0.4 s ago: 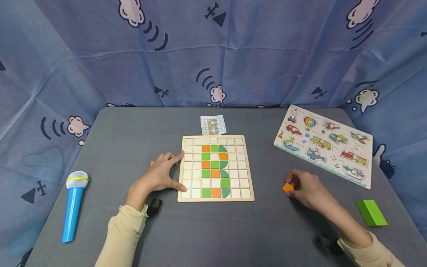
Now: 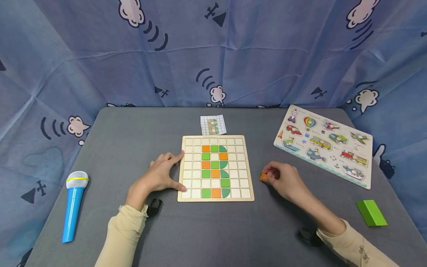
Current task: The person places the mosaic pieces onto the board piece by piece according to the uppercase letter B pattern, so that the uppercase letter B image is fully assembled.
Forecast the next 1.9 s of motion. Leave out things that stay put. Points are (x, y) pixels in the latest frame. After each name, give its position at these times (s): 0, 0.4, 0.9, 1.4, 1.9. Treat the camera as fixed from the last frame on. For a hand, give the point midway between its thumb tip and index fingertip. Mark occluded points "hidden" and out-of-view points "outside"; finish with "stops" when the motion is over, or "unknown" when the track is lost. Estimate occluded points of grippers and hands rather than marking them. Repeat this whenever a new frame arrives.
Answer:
orange square mosaic tile: (264, 177) (231, 176) (206, 181) stops
right hand: (269, 177) (239, 175) (213, 180) (213, 181) (217, 170)

